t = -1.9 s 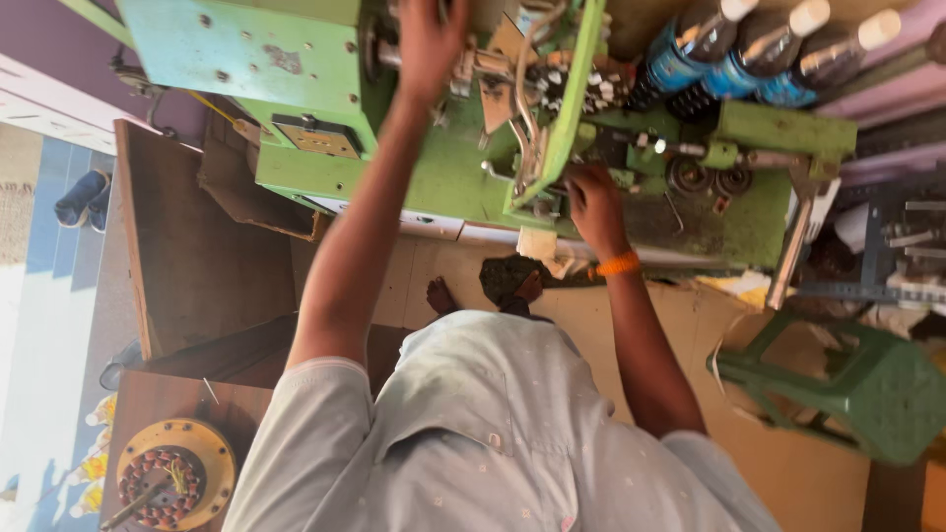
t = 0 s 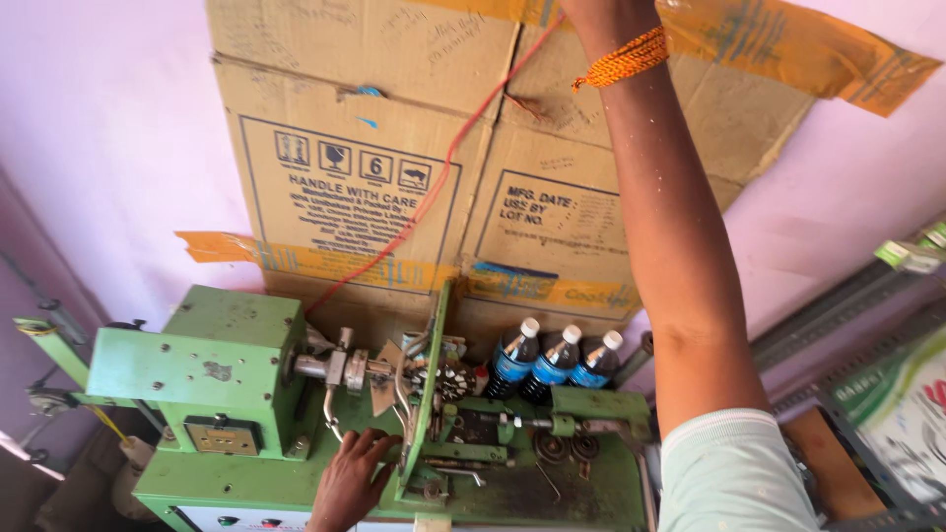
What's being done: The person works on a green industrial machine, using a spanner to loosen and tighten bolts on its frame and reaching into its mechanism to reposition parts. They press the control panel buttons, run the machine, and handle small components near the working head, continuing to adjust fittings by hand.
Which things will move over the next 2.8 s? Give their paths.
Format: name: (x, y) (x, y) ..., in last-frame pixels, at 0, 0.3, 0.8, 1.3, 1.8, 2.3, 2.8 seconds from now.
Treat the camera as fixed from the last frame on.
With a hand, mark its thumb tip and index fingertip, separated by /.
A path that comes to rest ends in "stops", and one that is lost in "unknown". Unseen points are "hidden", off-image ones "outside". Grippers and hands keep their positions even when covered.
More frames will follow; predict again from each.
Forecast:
left hand: (387, 471)/(398, 436) (385, 469)/(399, 435) (396, 465)/(392, 432) (254, 461)/(189, 450) (238, 475)/(190, 450) (247, 483)/(192, 451) (252, 483)/(195, 447)

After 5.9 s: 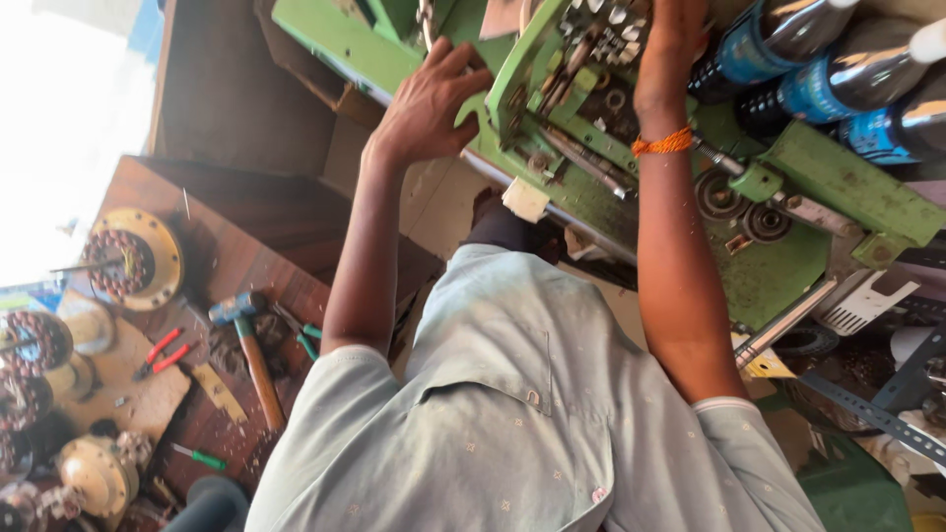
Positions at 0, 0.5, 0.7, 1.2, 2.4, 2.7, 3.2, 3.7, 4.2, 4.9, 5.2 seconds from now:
steel ring spanner: (588, 161) (588, 161) (588, 161) (588, 161) (588, 161) (588, 161) (575, 150) (584, 191) (532, 220) (516, 220) (616, 380)
left hand: (470, 121)/(488, 88) (484, 115)/(503, 84) (436, 117)/(421, 91) (413, 132)/(434, 144) (490, 294)/(493, 291) (486, 264)/(488, 257) (455, 194)/(459, 188) (481, 122)/(494, 109) (490, 130)/(522, 116) (489, 118)/(508, 105) (416, 161)/(436, 103)

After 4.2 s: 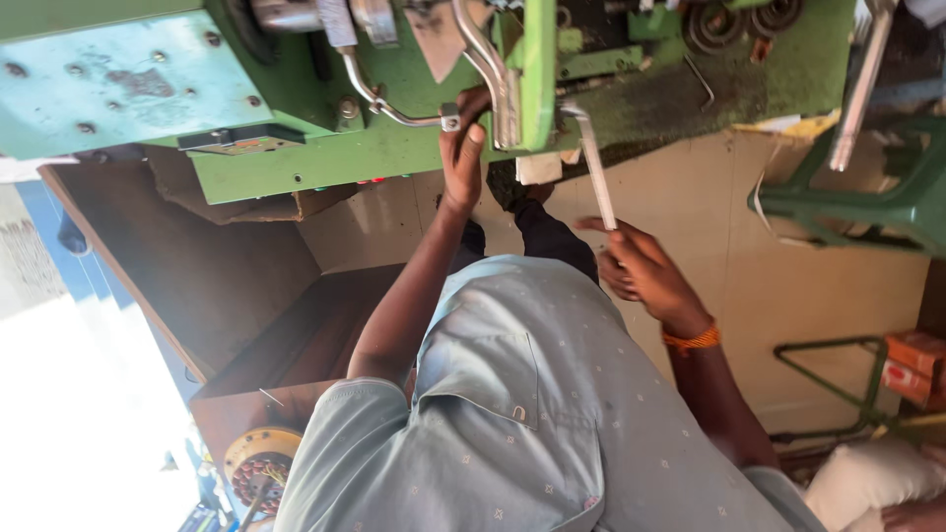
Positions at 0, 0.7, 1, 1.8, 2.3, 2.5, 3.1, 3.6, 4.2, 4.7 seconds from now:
steel ring spanner: (597, 177) (595, 192) (766, 246) (706, 252) (671, 250) (656, 253) (655, 257) (625, 239) (572, 200) (550, 208)
left hand: (483, 129)/(494, 92) (467, 118)/(467, 91) (449, 210)/(430, 148) (462, 188)/(424, 110) (451, 158)/(414, 96) (460, 178)/(430, 115) (455, 174)/(436, 110) (473, 166)/(456, 96) (465, 139)/(463, 94) (468, 76)/(484, 43)
right hand: (613, 235)/(580, 228) (600, 245)/(576, 222) (728, 266)/(718, 241) (706, 265)/(694, 253) (677, 274)/(660, 263) (665, 273)/(647, 264) (660, 275)/(641, 266) (646, 268)/(624, 259) (567, 246)/(571, 207) (545, 254)/(548, 211)

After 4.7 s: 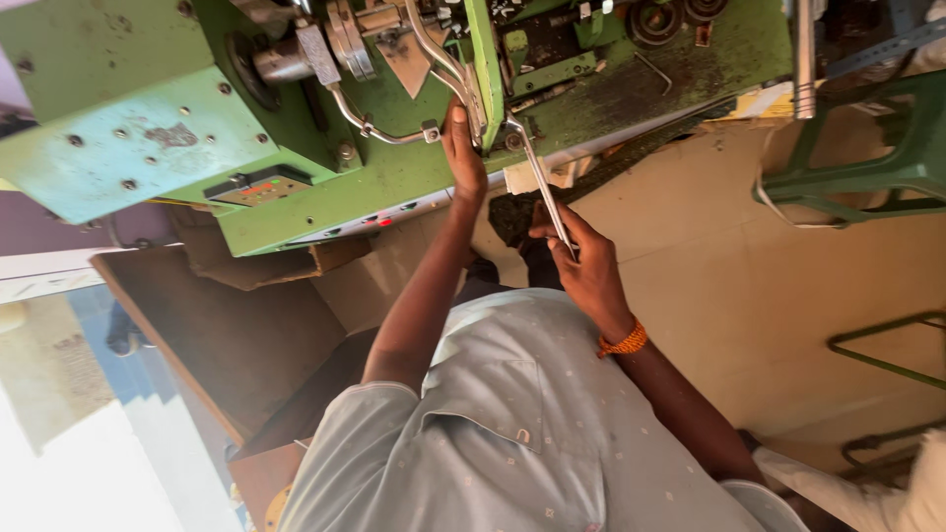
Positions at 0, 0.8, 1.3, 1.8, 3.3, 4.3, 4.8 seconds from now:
steel ring spanner: (544, 189) (553, 194) (577, 205) (608, 175) (576, 283) (514, 158) (518, 163)
rotating steel winding arm with hub: (327, 74) (327, 74) (327, 74) (348, 44) (319, 68) stops
left hand: (452, 100)/(462, 73) (454, 120)/(460, 101) (405, 192)/(392, 167) outside (531, 244)/(543, 245) (446, 112)/(460, 89) (452, 70)/(486, 92)
right hand: (552, 242)/(546, 201) (578, 259)/(574, 207) (600, 256)/(594, 230) (638, 220)/(625, 199) (590, 316)/(586, 288) (517, 181)/(510, 147) (518, 185)/(518, 139)

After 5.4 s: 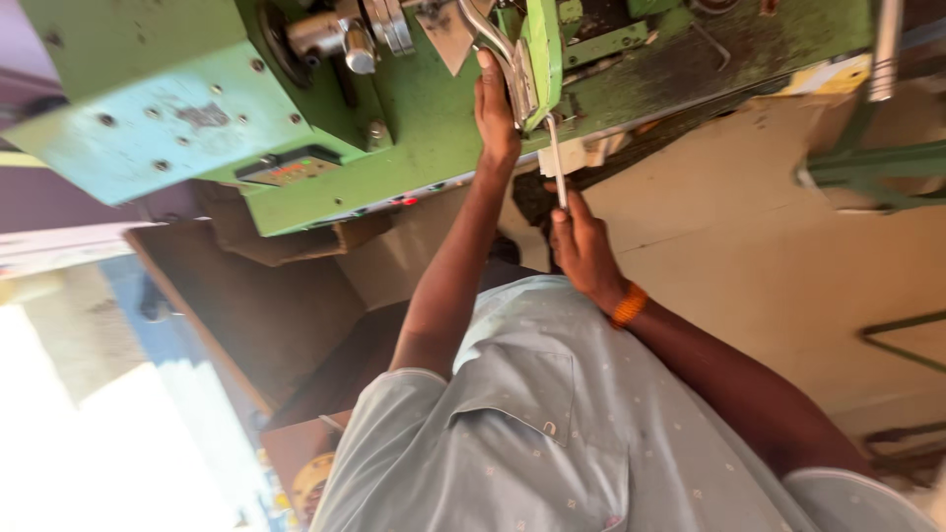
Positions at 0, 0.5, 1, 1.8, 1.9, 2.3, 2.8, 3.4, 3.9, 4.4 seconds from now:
steel ring spanner: (557, 166) (595, 169) (538, 161) (741, 130) (622, 99) (400, 160) (431, 105) (761, 61) (644, 98) (638, 89)
left hand: (479, 42)/(509, 44) (489, 42)/(513, 42) (481, 53)/(502, 44) (501, 22)/(535, 51) (502, 18)/(535, 44) (512, 4)/(547, 56) (516, 1)/(551, 31) (503, 42)/(527, 83) (411, 137)/(431, 146) (368, 85)/(370, 88)
right hand: (555, 211)/(550, 187) (652, 156)/(623, 141) (570, 158)/(540, 172) outside outside outside outside outside (763, 62)/(742, 73) (703, 72)/(712, 69)

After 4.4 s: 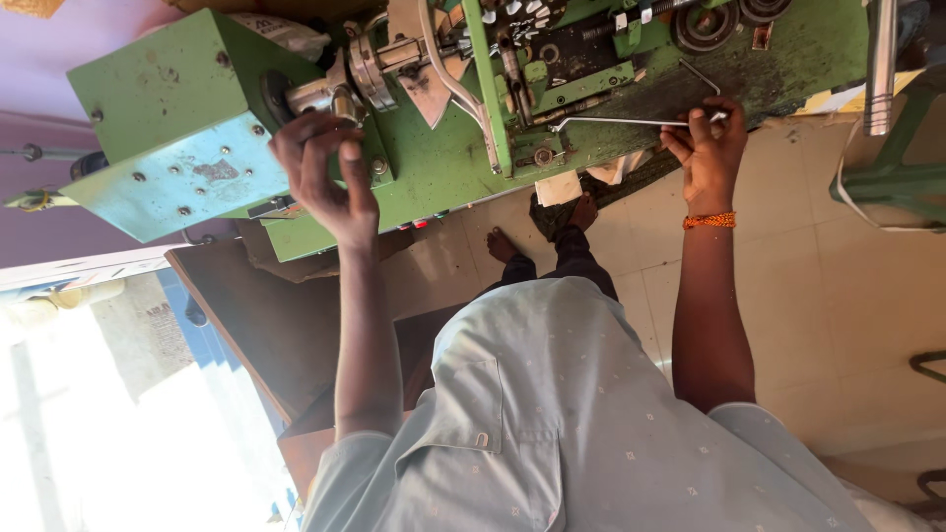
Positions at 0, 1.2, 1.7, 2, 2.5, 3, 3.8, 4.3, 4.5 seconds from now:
steel ring spanner: (628, 121) (594, 130) (594, 121) stops
left hand: (352, 142)/(356, 142) (469, 107)/(437, 103) (485, 203)/(473, 143) (472, 204)/(461, 145) (464, 199)/(451, 144) (451, 203)/(441, 158) (471, 192)/(468, 147) (500, 175)/(495, 117) (493, 176)/(492, 127)
right hand: (695, 102)/(706, 98) (640, 89)/(648, 77) (686, 211)/(676, 213) (695, 239)/(686, 237) (652, 310)/(647, 311) (846, 266)/(819, 250) (890, 58)/(875, 55) outside outside

